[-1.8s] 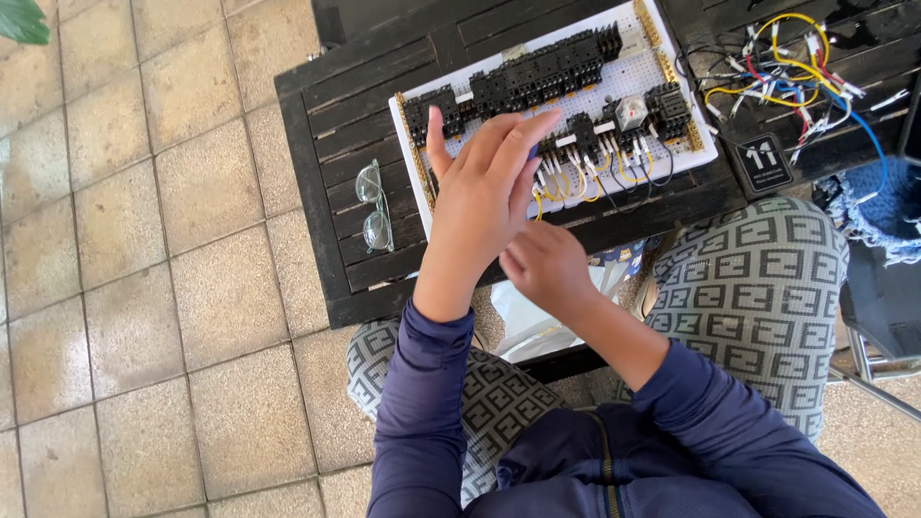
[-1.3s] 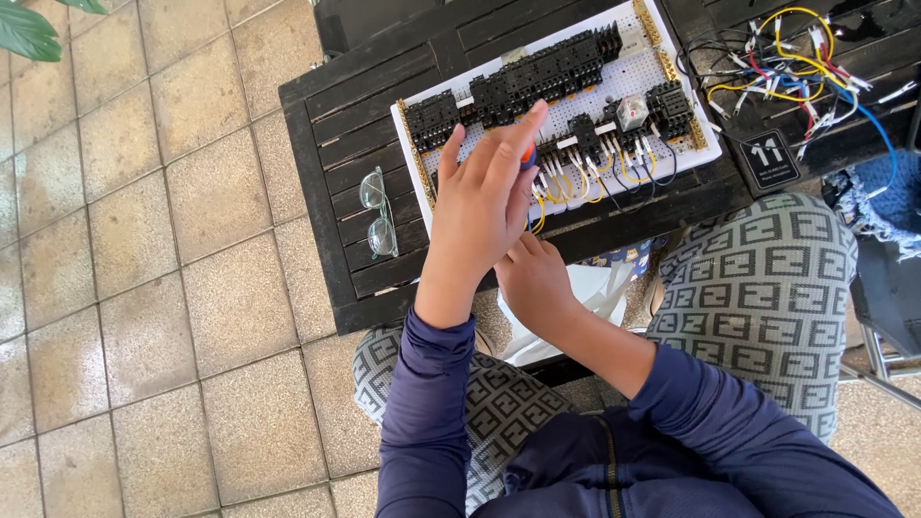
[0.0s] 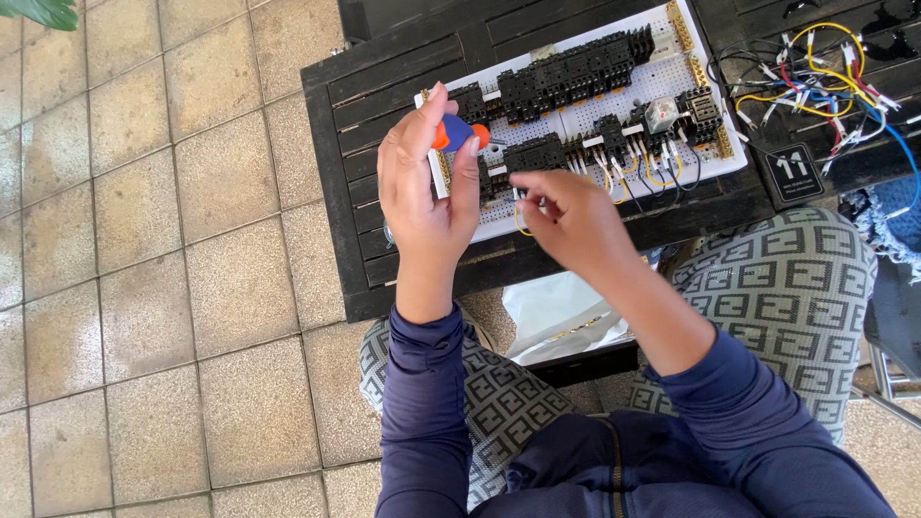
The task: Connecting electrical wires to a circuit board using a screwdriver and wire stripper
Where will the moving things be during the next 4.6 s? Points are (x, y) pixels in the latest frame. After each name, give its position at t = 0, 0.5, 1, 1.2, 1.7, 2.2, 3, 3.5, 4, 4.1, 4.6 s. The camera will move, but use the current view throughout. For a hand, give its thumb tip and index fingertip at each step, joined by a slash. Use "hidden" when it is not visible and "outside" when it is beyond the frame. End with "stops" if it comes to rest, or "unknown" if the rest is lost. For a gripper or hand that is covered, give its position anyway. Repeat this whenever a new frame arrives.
blue and orange screwdriver: (460, 135) (464, 131) (473, 141) (467, 140) (476, 144) (483, 146) (484, 146) (499, 155) (488, 151) (486, 151) (473, 147)
left hand: (465, 141)/(439, 100) (475, 132)/(451, 94) (482, 143)/(478, 107) (478, 142)/(474, 104) (487, 149)/(487, 106) (492, 149)/(497, 111) (487, 147)/(487, 97) (526, 150)/(482, 138) (519, 132)/(502, 80) (512, 133)/(497, 73) (477, 150)/(479, 97)
right hand: (523, 208)/(512, 178) (517, 216)/(517, 215) (514, 191)/(514, 203) (512, 194)/(504, 197) (511, 205)/(511, 200) (508, 208)/(506, 202) (506, 205)/(506, 217) (502, 201)/(509, 219) (513, 207)/(519, 223) (508, 200)/(514, 219) (507, 200)/(509, 202)

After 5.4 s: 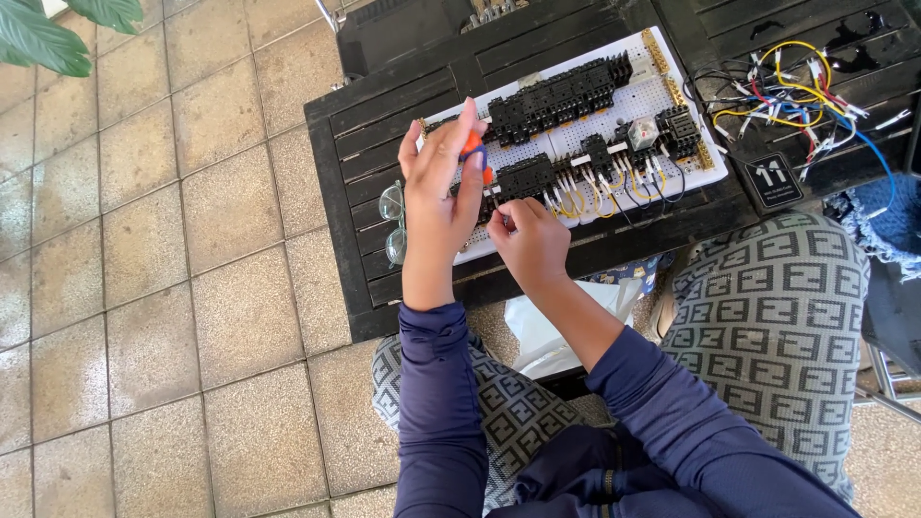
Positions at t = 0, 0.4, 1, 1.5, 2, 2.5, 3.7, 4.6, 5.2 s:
blue and orange screwdriver: (476, 154) (482, 155) (477, 158) (481, 158) (482, 164) (493, 166) (483, 190) (518, 220) (507, 225)
short blue wire: (501, 214) (501, 215) (502, 217) (502, 216) (503, 216) (518, 234) stops
short yellow wire: hidden hidden hidden hidden hidden hidden outside (584, 194) (557, 231)
left hand: (476, 150)/(468, 104) (476, 152)/(472, 105) (496, 157)/(486, 130) (483, 152)/(480, 115) (489, 165)/(489, 122) (496, 161)/(480, 136) (461, 188)/(440, 162) (550, 219)/(544, 200) (537, 216)/(533, 208)
right hand: (501, 215)/(504, 216) (502, 214)/(504, 215) (502, 214)/(504, 214) (500, 213)/(503, 214) (501, 215)/(504, 214) (785, 71)/(780, 60) outside (565, 201)/(571, 206) (577, 187)/(577, 182)

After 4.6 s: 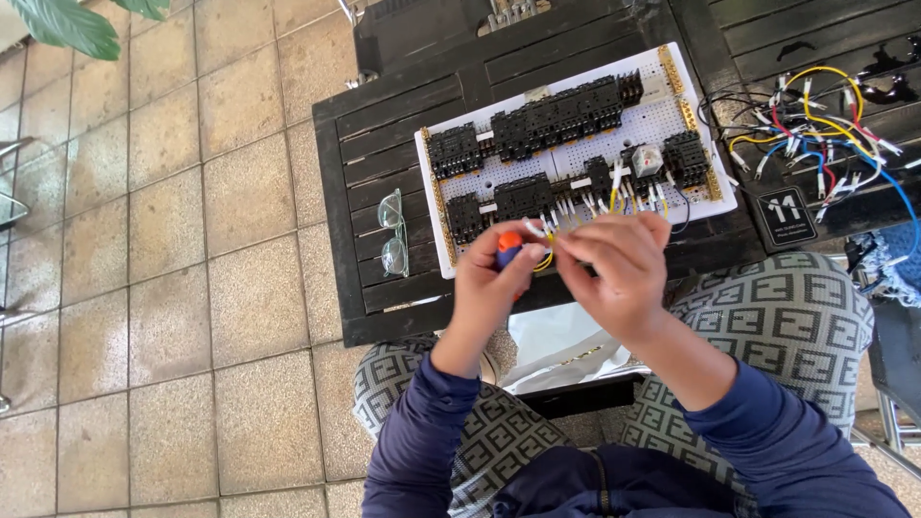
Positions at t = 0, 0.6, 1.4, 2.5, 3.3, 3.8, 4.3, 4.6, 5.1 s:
blue and orange screwdriver: (508, 249) (497, 252) (466, 215) (495, 210) (501, 204) (504, 200) (514, 195) (519, 200) (499, 204)
short yellow wire: (576, 230) (548, 262) (532, 281) (516, 279) stops
left hand: (540, 251)/(536, 230) (528, 246)/(525, 237) (458, 220)/(448, 210) (489, 216)/(500, 192) (524, 181)/(505, 166) (536, 185)/(506, 167) (524, 192)/(517, 148) (541, 189)/(530, 155) (533, 190)/(514, 171)
right hand: (554, 237)/(558, 244) (573, 217)/(574, 212) (533, 243)/(526, 230) (527, 239)/(520, 233) (522, 235)/(522, 235) (521, 237)/(522, 238) (532, 238)/(530, 249) (528, 235)/(528, 250) (528, 241)/(523, 234)

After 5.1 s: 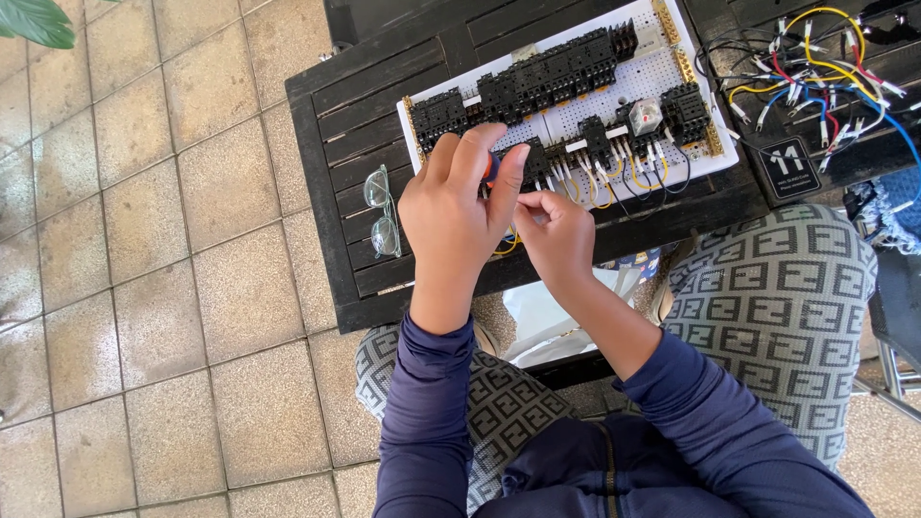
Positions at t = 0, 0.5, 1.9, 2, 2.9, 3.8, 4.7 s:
blue and orange screwdriver: (489, 168) (498, 161) (495, 168) (486, 177) (495, 160) (413, 181) (424, 195)
left hand: (525, 150)/(503, 131) (519, 152)/(510, 106) (518, 164)/(514, 119) (509, 153)/(513, 125) (491, 162)/(512, 127) (417, 184)/(395, 154) (433, 198)/(421, 167)
right hand: (520, 210)/(514, 203) (514, 203)/(528, 186) (515, 195)/(526, 184) (514, 204)/(522, 187) (511, 202)/(521, 184) (451, 272)/(447, 269) (500, 209)/(498, 199)

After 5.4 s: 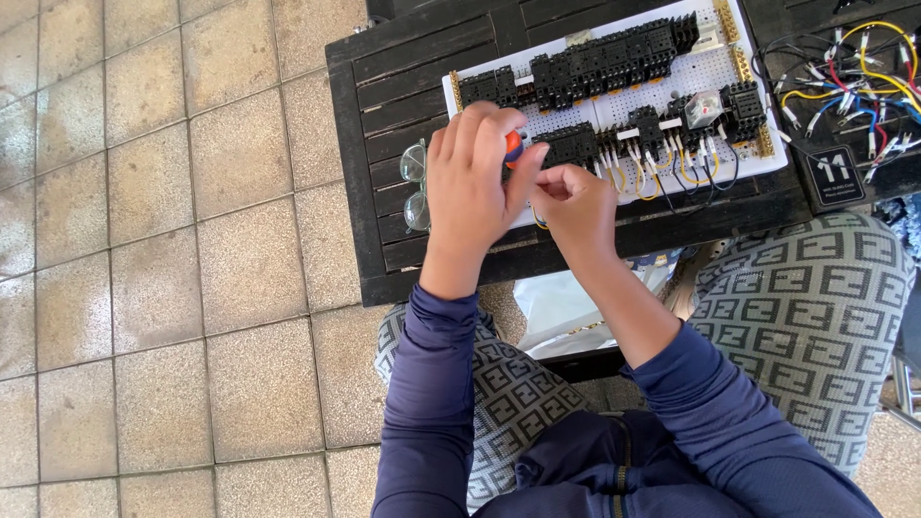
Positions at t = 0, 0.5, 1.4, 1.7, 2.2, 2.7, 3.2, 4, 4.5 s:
left hand: (545, 149)/(519, 122) (514, 148)/(531, 91) (510, 144)/(521, 97) (517, 142)/(535, 107) (520, 144)/(534, 105) (512, 143)/(529, 90) (526, 132)/(519, 93) (532, 143)/(526, 112) (516, 146)/(519, 111)
right hand: (525, 183)/(534, 181) (530, 190)/(529, 195) (533, 192)/(533, 204) (536, 191)/(545, 207) (530, 195)/(529, 173) stops

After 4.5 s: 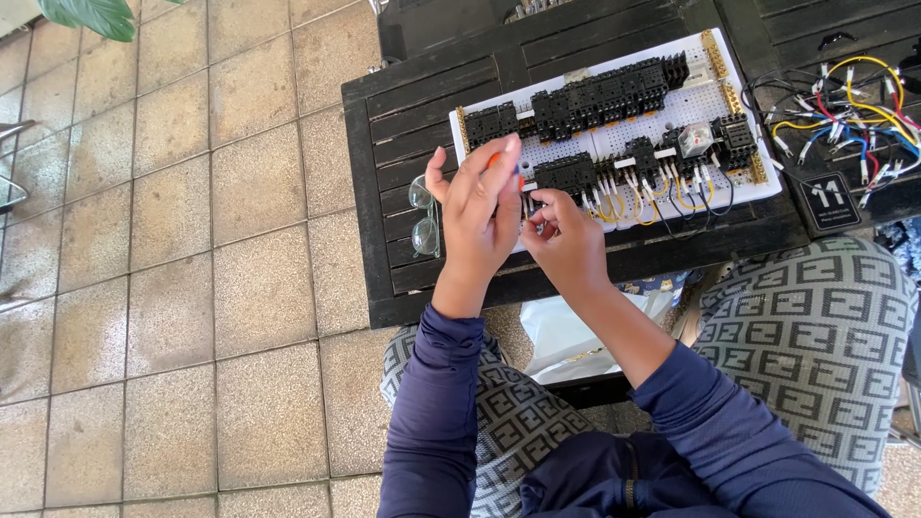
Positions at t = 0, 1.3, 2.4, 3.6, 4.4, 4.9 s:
blue and orange screwdriver: (508, 170) (517, 168) (538, 172) (537, 170) (526, 181) (542, 170)
left hand: (515, 173)/(517, 142) (523, 168)/(526, 136) (522, 181)/(527, 159) (524, 180)/(537, 153) (560, 157)/(527, 164) (543, 163)/(526, 113)
right hand: (534, 223)/(534, 196) (533, 224)/(532, 200) (848, 154)/(825, 128) (844, 138)/(850, 119) (877, 124)/(881, 112) (846, 140)/(819, 127)

